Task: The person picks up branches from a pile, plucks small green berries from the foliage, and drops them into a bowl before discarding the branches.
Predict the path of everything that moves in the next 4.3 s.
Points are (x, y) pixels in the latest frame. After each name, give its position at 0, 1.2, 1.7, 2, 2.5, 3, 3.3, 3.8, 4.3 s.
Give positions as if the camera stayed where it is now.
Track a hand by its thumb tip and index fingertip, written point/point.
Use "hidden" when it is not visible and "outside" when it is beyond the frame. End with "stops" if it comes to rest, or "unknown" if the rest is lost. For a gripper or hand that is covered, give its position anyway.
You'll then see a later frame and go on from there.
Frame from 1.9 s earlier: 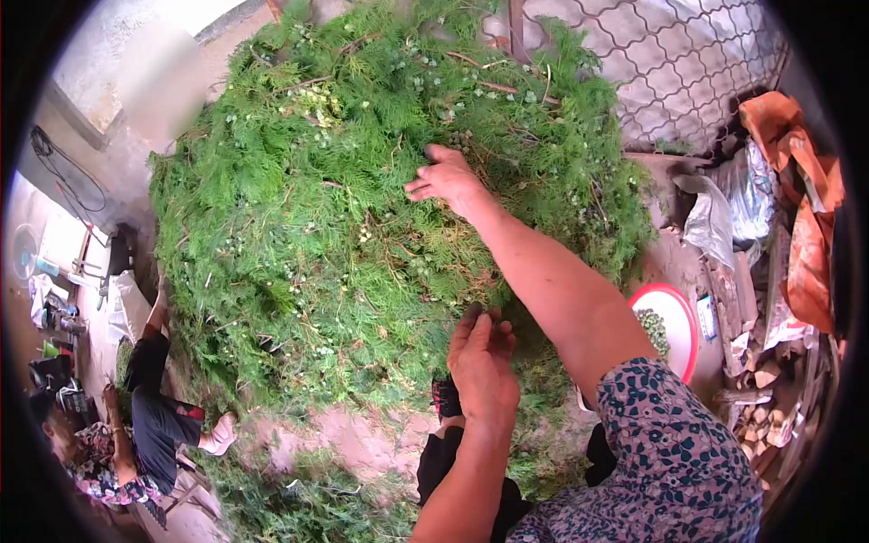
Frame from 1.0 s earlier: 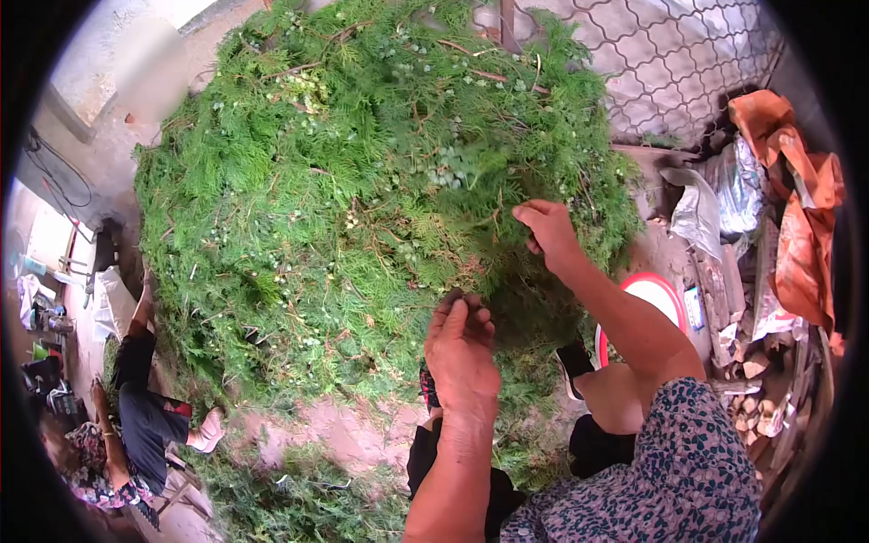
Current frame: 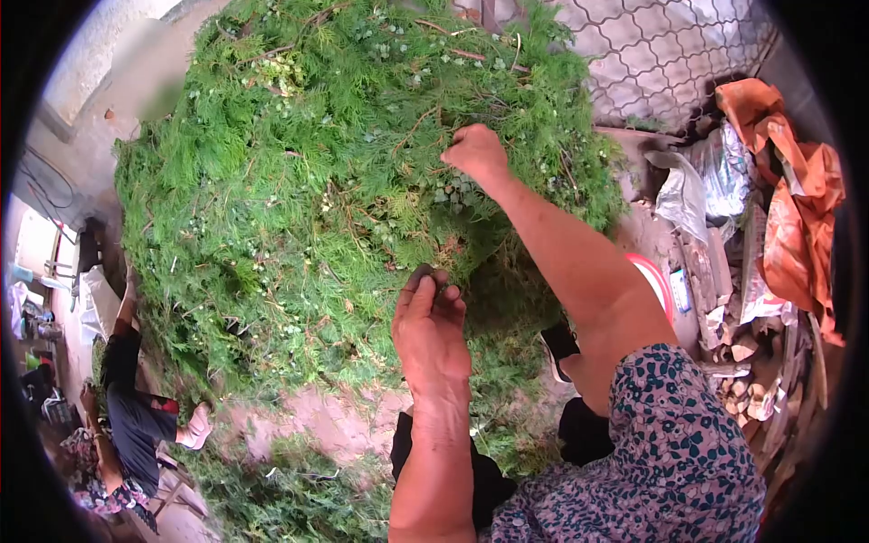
cypress branch with green berries: (441, 166) (495, 235) (504, 244) (508, 244) (513, 238) (511, 239) (508, 233) (540, 238) (540, 243)
left hand: (425, 280)/(425, 268) (480, 258)/(474, 255) (467, 256)/(438, 237) (484, 254)/(465, 246) (514, 264)/(480, 255) (519, 264)/(483, 252) (516, 269)/(489, 259) (538, 265)/(512, 256) (522, 269)/(500, 261)
right hand: (450, 153)/(454, 146) (506, 257)/(500, 268) (552, 259)/(541, 241) (544, 262)/(537, 257) (547, 275)/(553, 262) (532, 309)/(530, 294) (557, 251)/(548, 247) (551, 266)/(550, 259) (572, 251)/(562, 241)

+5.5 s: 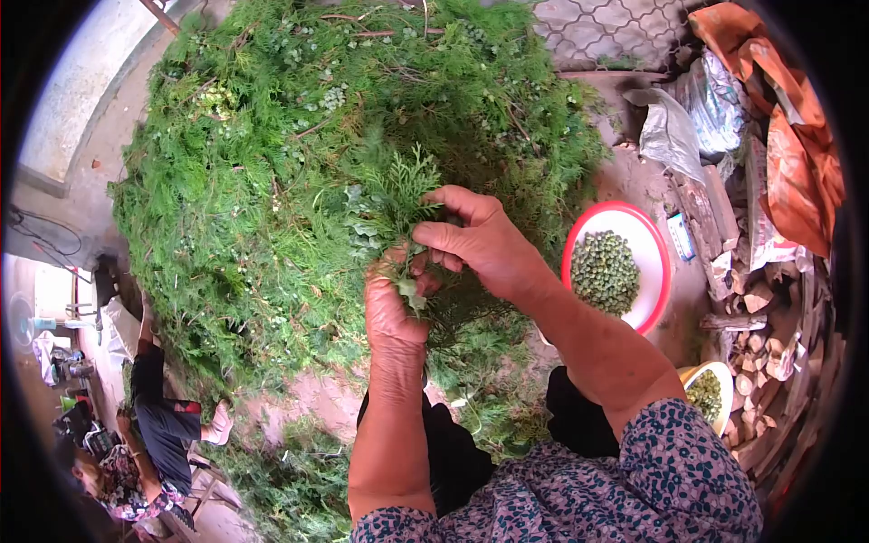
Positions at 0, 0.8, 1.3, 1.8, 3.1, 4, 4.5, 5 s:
cypress branch with green berries: (396, 220) (404, 234) (401, 235) (400, 236) (396, 226) (391, 227) (447, 302) (518, 456)
left hand: (393, 240)/(407, 243) (394, 248)/(412, 245) (397, 246)/(411, 243) (396, 242)/(410, 238) (409, 240)/(406, 240) (420, 255)/(395, 250) (381, 293)/(410, 278) (454, 448)/(482, 436)
right hand: (422, 230)/(419, 222) (427, 224)/(425, 232) (427, 227)/(422, 231) (436, 214)/(430, 226) (437, 221)/(435, 220) (450, 230)/(447, 229) (629, 216)/(621, 201) (663, 314)/(653, 298)

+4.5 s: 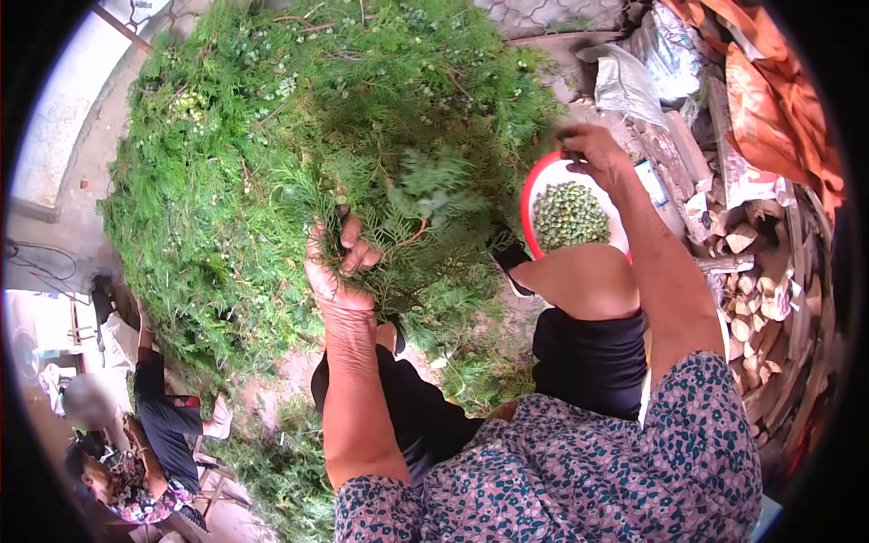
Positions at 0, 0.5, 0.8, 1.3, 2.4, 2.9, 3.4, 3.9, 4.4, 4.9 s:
cypress branch with green berries: (376, 224) (450, 360) (469, 411) (482, 415) (499, 397) (468, 382) (480, 379) (463, 367) (467, 365) (476, 367)
left hand: (316, 219)/(342, 206) (372, 339)/(399, 326) (409, 398)/(435, 383) (442, 403)/(460, 399) (480, 383)/(491, 393) (435, 371)/(442, 384) (451, 369)/(456, 378) (491, 378)/(473, 358) (484, 379)/(475, 361) (483, 372)/(489, 360)
right hand: (561, 141)/(553, 131) (603, 219)/(590, 207) (509, 400)/(490, 387) (503, 406)/(487, 379) (514, 390)/(505, 377) (581, 312)/(573, 304) (514, 377)/(506, 373) (506, 384)/(503, 371) (510, 380)/(507, 364) (512, 414)/(502, 419)

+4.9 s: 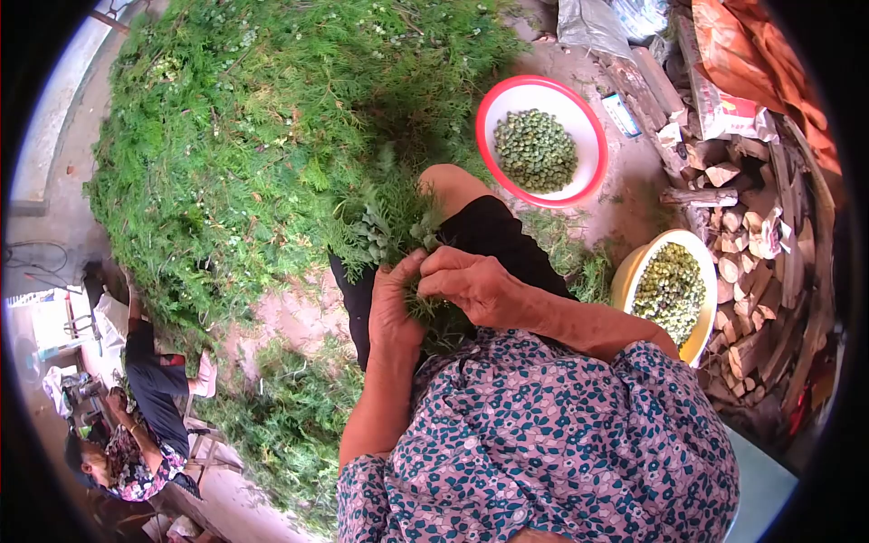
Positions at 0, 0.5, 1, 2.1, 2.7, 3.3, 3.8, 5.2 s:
cypress branch with green berries: (398, 240) (400, 239) (401, 240) (405, 235) (412, 222) (410, 234) stops
left hand: (410, 251)/(418, 241) (425, 249)/(420, 235) (425, 250)/(419, 237) (407, 259)/(408, 244) (425, 246)/(427, 246) (417, 252)/(425, 248) (422, 256)/(431, 253) (408, 254)/(413, 265)
right hand: (440, 292)/(423, 292) (436, 242)/(436, 237) (489, 200)/(477, 199) (571, 128)/(558, 127) (464, 205)/(451, 189) (450, 221)/(447, 209) (427, 240)/(424, 220) (429, 235)/(415, 226)

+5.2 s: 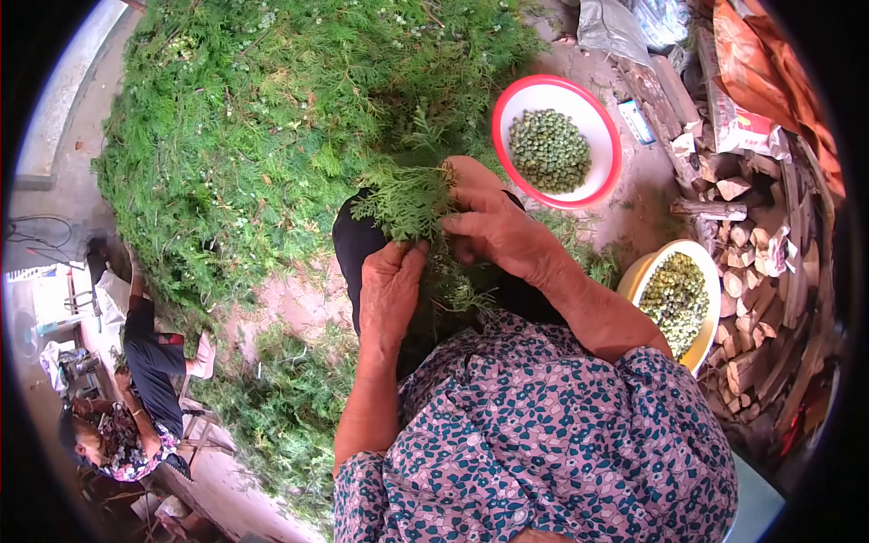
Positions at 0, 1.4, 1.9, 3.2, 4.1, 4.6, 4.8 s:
cypress branch with green berries: (418, 223) (406, 222) (413, 222) (408, 229) (413, 235) stops
left hand: (421, 244)/(424, 255) (408, 246)/(406, 231) (414, 236)/(419, 228) (394, 247)/(397, 236) (414, 261)/(408, 246) (412, 269)/(403, 256) (404, 263)/(393, 254)
right hand: (444, 225)/(430, 216) (466, 205)/(451, 198) (434, 214)/(430, 199) (461, 183)/(459, 182) (442, 240)/(421, 227) (447, 207)/(432, 199) (486, 165)/(475, 162)

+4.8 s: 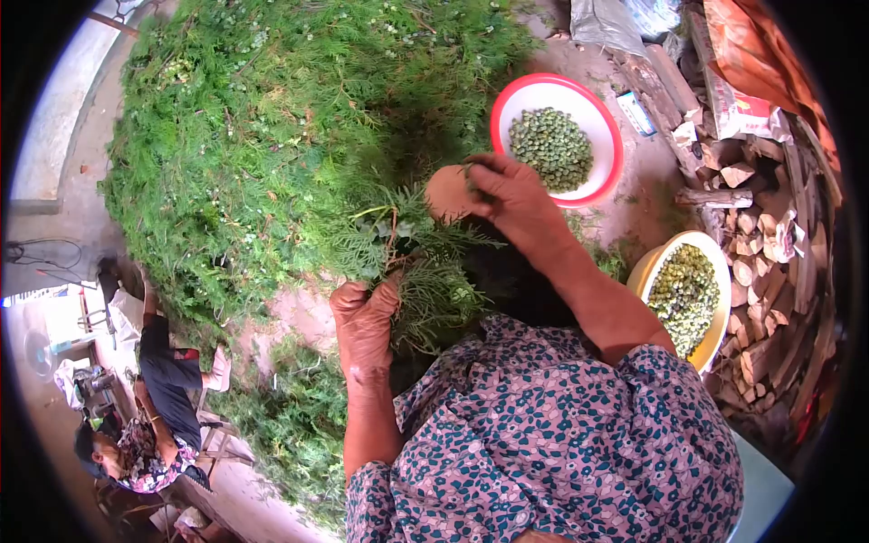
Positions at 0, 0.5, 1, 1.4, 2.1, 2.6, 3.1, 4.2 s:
cypress branch with green berries: (407, 254) (400, 250) (406, 247) (411, 244) (418, 237) (425, 229) (420, 237) (418, 244)
left hand: (401, 276)/(390, 268) (405, 282)/(388, 263) (409, 275)/(396, 256) (410, 268)/(410, 271) (406, 260)/(407, 243) (421, 259)/(423, 242) (419, 263)/(420, 252) (428, 270)/(425, 271)
right hand: (478, 174)/(467, 171) (590, 141)/(599, 133) (437, 258)/(415, 236) (438, 244)/(428, 219) (578, 137)/(580, 115) (446, 219)/(446, 198) (474, 217)/(462, 195) (421, 272)/(417, 232)

